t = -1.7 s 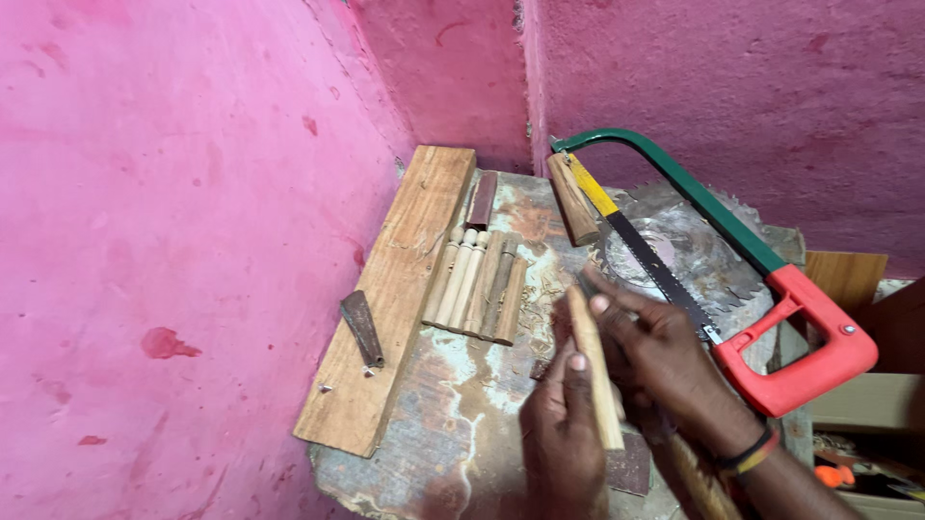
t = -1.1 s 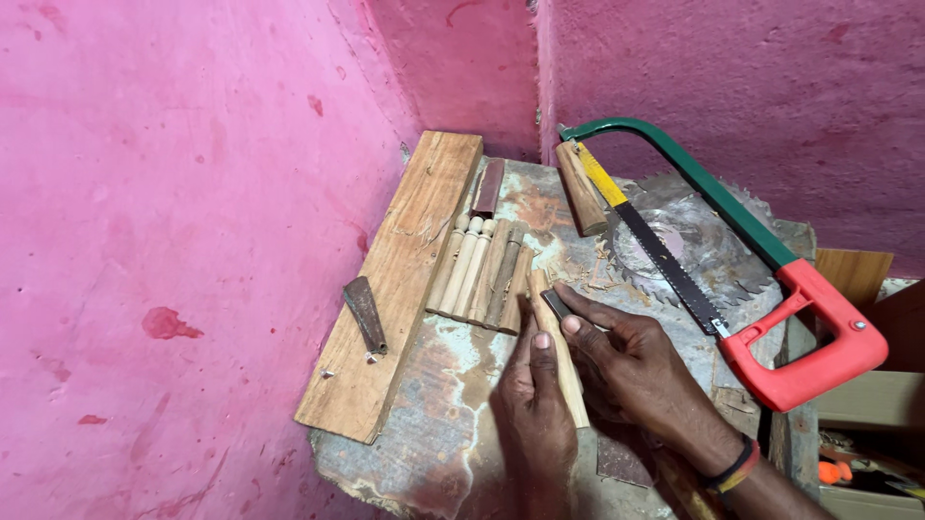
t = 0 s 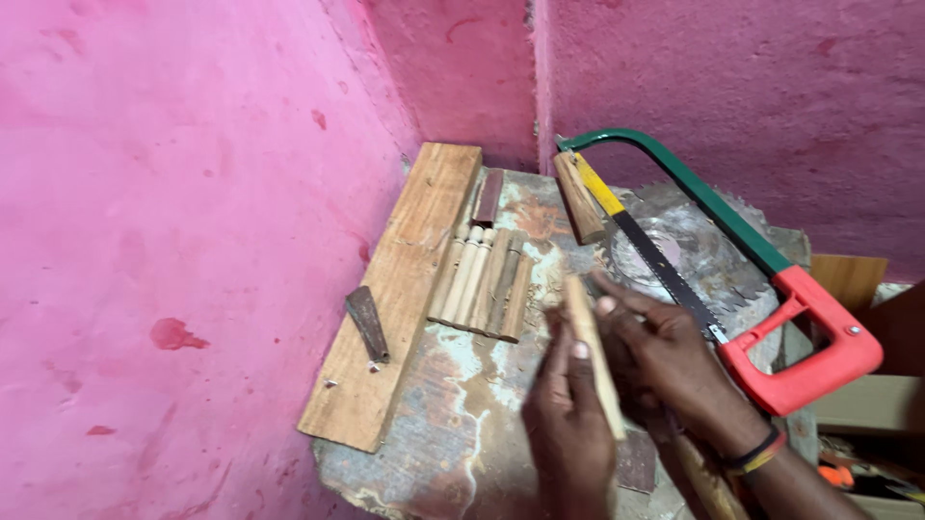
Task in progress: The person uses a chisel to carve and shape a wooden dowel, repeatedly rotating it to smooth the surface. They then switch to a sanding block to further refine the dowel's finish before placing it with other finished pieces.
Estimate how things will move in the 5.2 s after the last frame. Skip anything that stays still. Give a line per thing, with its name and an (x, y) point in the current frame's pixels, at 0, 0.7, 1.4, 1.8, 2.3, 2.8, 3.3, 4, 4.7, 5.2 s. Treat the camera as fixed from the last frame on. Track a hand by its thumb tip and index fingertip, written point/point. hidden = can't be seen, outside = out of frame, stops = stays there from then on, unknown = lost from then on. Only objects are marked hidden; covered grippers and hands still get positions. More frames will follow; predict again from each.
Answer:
plain light wooden dowel: (594, 357) (576, 347) (510, 339) (525, 342) (554, 351) (559, 350) (527, 340) (543, 344) (554, 344) (572, 347)
wooden-handled chisel: (655, 400) (656, 392) (591, 440) (605, 433) (621, 420) (626, 403) (612, 432) (665, 398) (718, 363) (720, 367)
left hand: (573, 347)/(565, 314) (555, 339)/(584, 356) (489, 333)/(481, 299) (506, 331)/(495, 307) (533, 343)/(519, 313) (536, 339)/(542, 314) (503, 331)/(509, 299) (530, 328)/(539, 305) (547, 332)/(549, 304) (563, 340)/(560, 309)
right hand: (606, 304)/(592, 282) (622, 294)/(605, 268) (544, 386)/(526, 350) (559, 364)/(536, 344) (563, 340)/(546, 317) (591, 314)/(575, 288) (559, 356)/(545, 321) (630, 310)/(602, 345) (633, 320)/(654, 329) (624, 325)/(641, 319)

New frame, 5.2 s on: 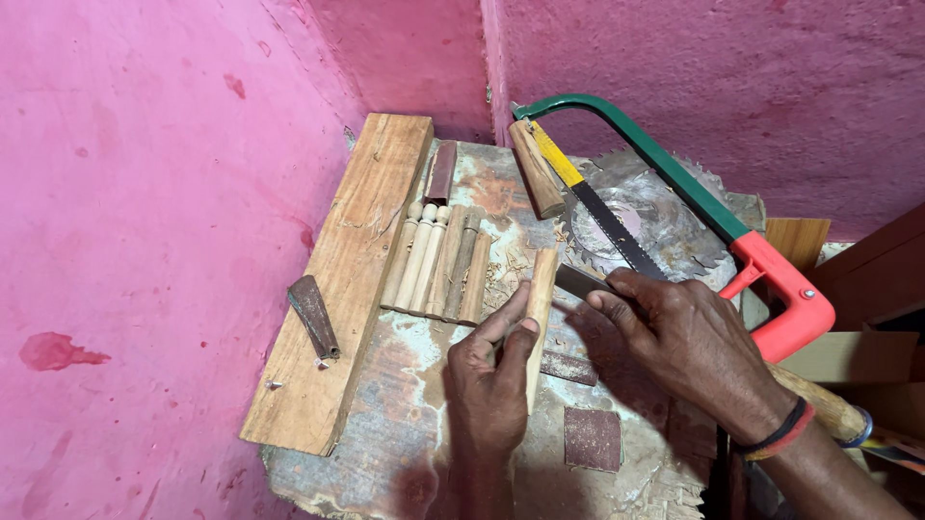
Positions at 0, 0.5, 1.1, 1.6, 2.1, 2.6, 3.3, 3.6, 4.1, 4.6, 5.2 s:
plain light wooden dowel: (536, 326) (500, 323) (522, 328) (467, 320) (516, 325) (497, 327) (495, 330) (522, 334) (497, 330) (473, 323) (479, 349)
wooden-handled chisel: (682, 338) (647, 377) (666, 353) (621, 405) (672, 374) (656, 389) (651, 391) (681, 361) (654, 389) (633, 405) (636, 356)
left hand: (527, 321)/(523, 288) (491, 315)/(481, 285) (513, 324)/(511, 293) (453, 312)/(447, 287) (509, 312)/(510, 297) (488, 314)/(489, 302) (483, 318)/(487, 311) (523, 324)/(521, 309) (487, 322)/(495, 318) (461, 314)/(470, 307) (495, 311)/(519, 313)
right hand: (588, 301)/(605, 293) (548, 350)/(562, 343) (573, 314)/(586, 310) (525, 391)/(533, 388) (566, 328)/(579, 323) (549, 345)/(563, 348) (548, 355)/(560, 354) (580, 323)/(591, 319) (543, 352)/(559, 351) (529, 373)/(542, 367) (548, 368)/(526, 307)

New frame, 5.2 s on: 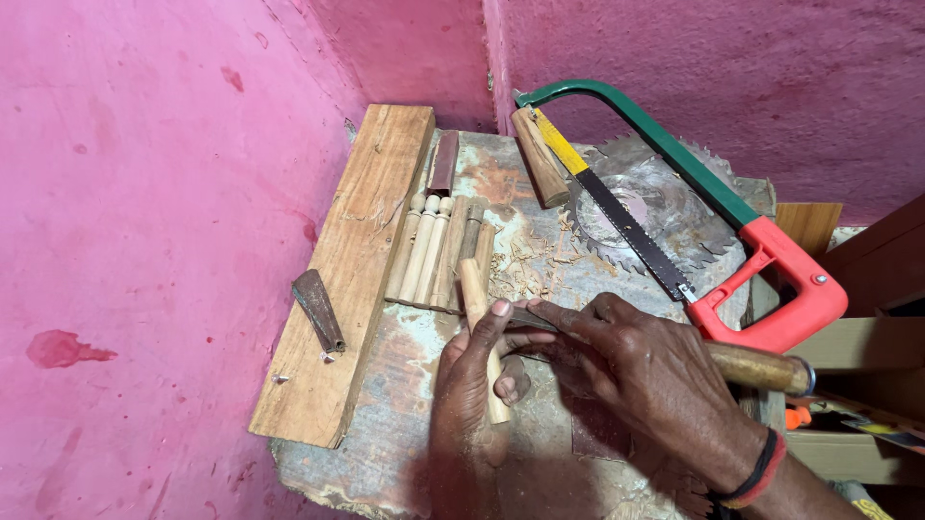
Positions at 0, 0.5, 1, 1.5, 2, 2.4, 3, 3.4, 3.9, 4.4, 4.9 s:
plain light wooden dowel: (484, 341) (481, 341) (425, 341) (482, 335) (471, 334) (501, 340) (535, 350) (515, 340) (528, 343) (535, 356) (534, 356)
wooden-handled chisel: (643, 345) (636, 317) (544, 260) (638, 316) (642, 303) (654, 315) (664, 304) (652, 334) (705, 283) (702, 271) (673, 291)
left hand: (499, 303)/(524, 304) (511, 328)/(510, 320) (446, 320)/(455, 297) (516, 326)/(520, 317) (473, 306)/(503, 326) (490, 311)/(516, 301) (523, 322)/(550, 315) (495, 311)/(524, 324) (514, 315)/(543, 318) (525, 324)/(549, 305) (525, 324)/(546, 308)
right hand: (554, 358)/(532, 298) (561, 367)/(529, 302) (568, 319)/(560, 305) (555, 323)/(538, 292) (563, 321)/(555, 301) (568, 348)/(553, 334) (573, 331)/(563, 314) (551, 384)/(536, 366) (613, 301)/(603, 283) (608, 289)/(602, 272) (582, 326)/(569, 312)

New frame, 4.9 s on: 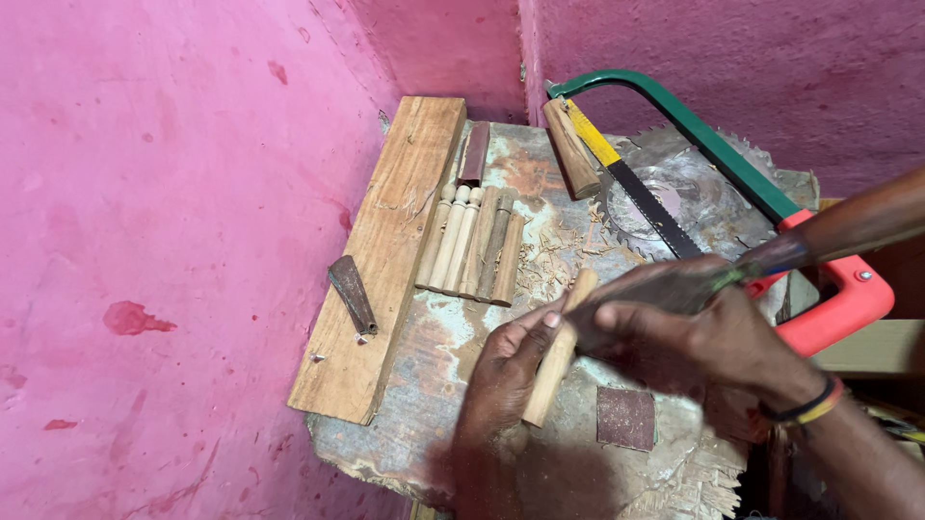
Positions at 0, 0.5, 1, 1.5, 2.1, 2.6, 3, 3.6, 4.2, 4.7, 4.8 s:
wooden-handled chisel: (704, 285) (688, 308) (695, 305) (730, 278) (727, 280) (697, 289) (677, 320) (688, 312) (704, 303) (719, 282) (707, 298)
left hand: (551, 314)/(572, 300) (538, 308)/(569, 320) (534, 305)/(563, 305) (546, 301)/(583, 309) (548, 301)/(574, 300) (547, 302)/(573, 316) (525, 304)/(561, 305) (534, 295)/(562, 294) (537, 305)/(582, 311) (553, 298)/(583, 334) (537, 307)/(570, 323)
right hand: (609, 318)/(596, 304) (590, 354)/(577, 341) (601, 356)/(586, 341) (624, 306)/(612, 290) (624, 310)/(616, 294) (604, 322)/(592, 307) (584, 386)/(568, 361) (591, 377)/(574, 353) (604, 362)/(587, 343) (614, 314)/(605, 297) (598, 354)/(587, 337)

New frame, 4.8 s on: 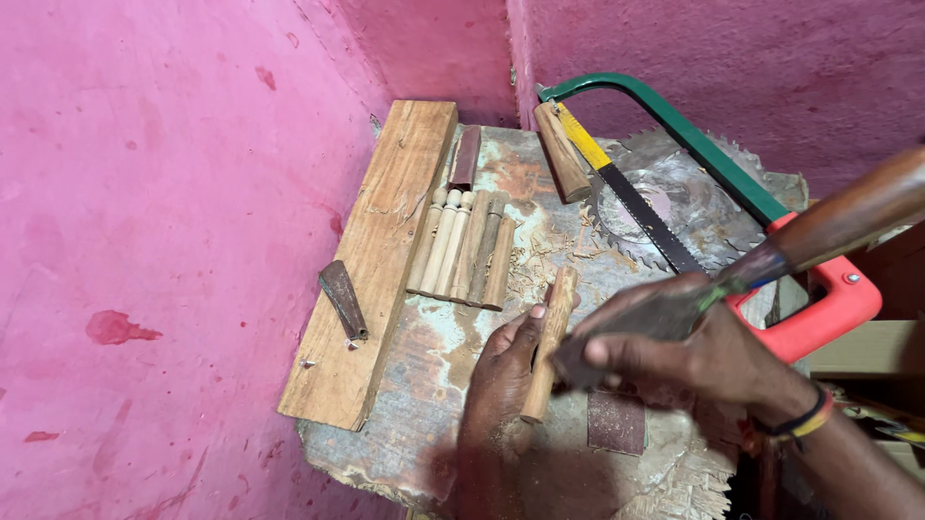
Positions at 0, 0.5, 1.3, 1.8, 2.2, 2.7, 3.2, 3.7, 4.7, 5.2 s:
plain light wooden dowel: (549, 344) (556, 350) (548, 347) (555, 350) (549, 350) (536, 338) (528, 339) (521, 340) (527, 343) (540, 341)
wooden-handled chisel: (698, 300) (720, 272) (698, 299) (723, 273) (684, 300) (718, 269) (701, 271) (696, 268) (716, 261) (706, 272)
left hand: (530, 310)/(564, 325) (546, 309)/(577, 332) (536, 304)/(577, 312) (544, 307)/(573, 337) (535, 311)/(553, 339) (524, 293)/(563, 309) (566, 309)/(568, 322) (558, 311)/(558, 325) (578, 316)/(570, 308) (584, 304)/(584, 314)
right hand: (590, 358)/(579, 341) (620, 299)/(615, 285) (595, 351)/(579, 327) (620, 299)/(614, 286) (585, 355)/(571, 338) (617, 276)/(613, 268) (606, 287)/(600, 280) (609, 299)/(600, 292) (635, 264)/(622, 258) (607, 285)/(598, 265)

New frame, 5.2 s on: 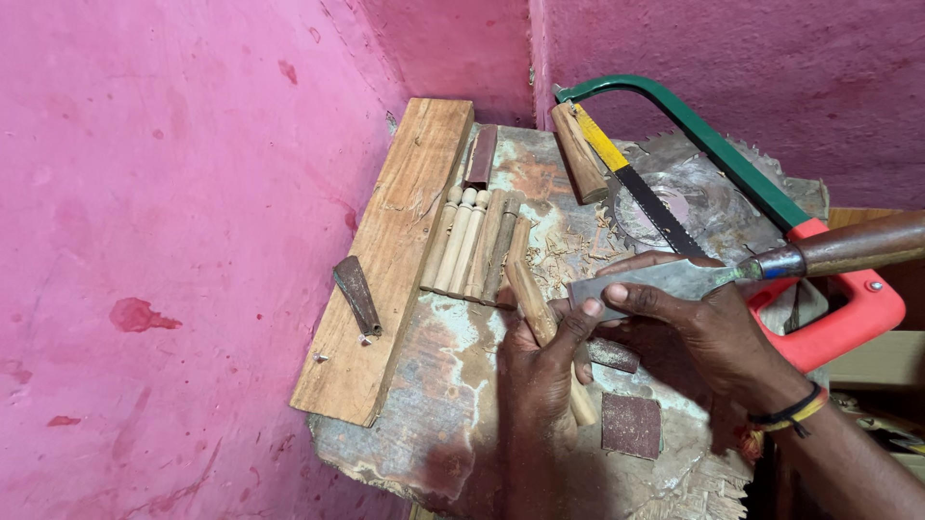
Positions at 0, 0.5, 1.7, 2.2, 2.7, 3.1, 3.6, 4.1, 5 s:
plain light wooden dowel: (551, 342) (482, 345) (492, 345) (503, 331) (496, 324) (540, 323) (568, 333) (546, 332) (583, 338)
wooden-handled chisel: (723, 276) (613, 269) (661, 359) (674, 361) (642, 398) (670, 362) (667, 352) (653, 372) (686, 346)
left hand: (596, 306)/(595, 316) (495, 302)/(495, 303) (505, 302)/(511, 293) (458, 290)/(492, 270) (451, 292)/(473, 267) (501, 286)/(510, 258) (531, 292)/(536, 259) (507, 297)/(515, 269) (549, 300)/(554, 271)
right hand: (621, 287)/(612, 267) (577, 364)/(581, 379) (605, 372)/(565, 280) (586, 351)/(570, 268) (546, 385)/(524, 329) (576, 339)/(562, 288) (576, 317)/(564, 261) (558, 339)/(549, 282) (604, 307)/(591, 252)

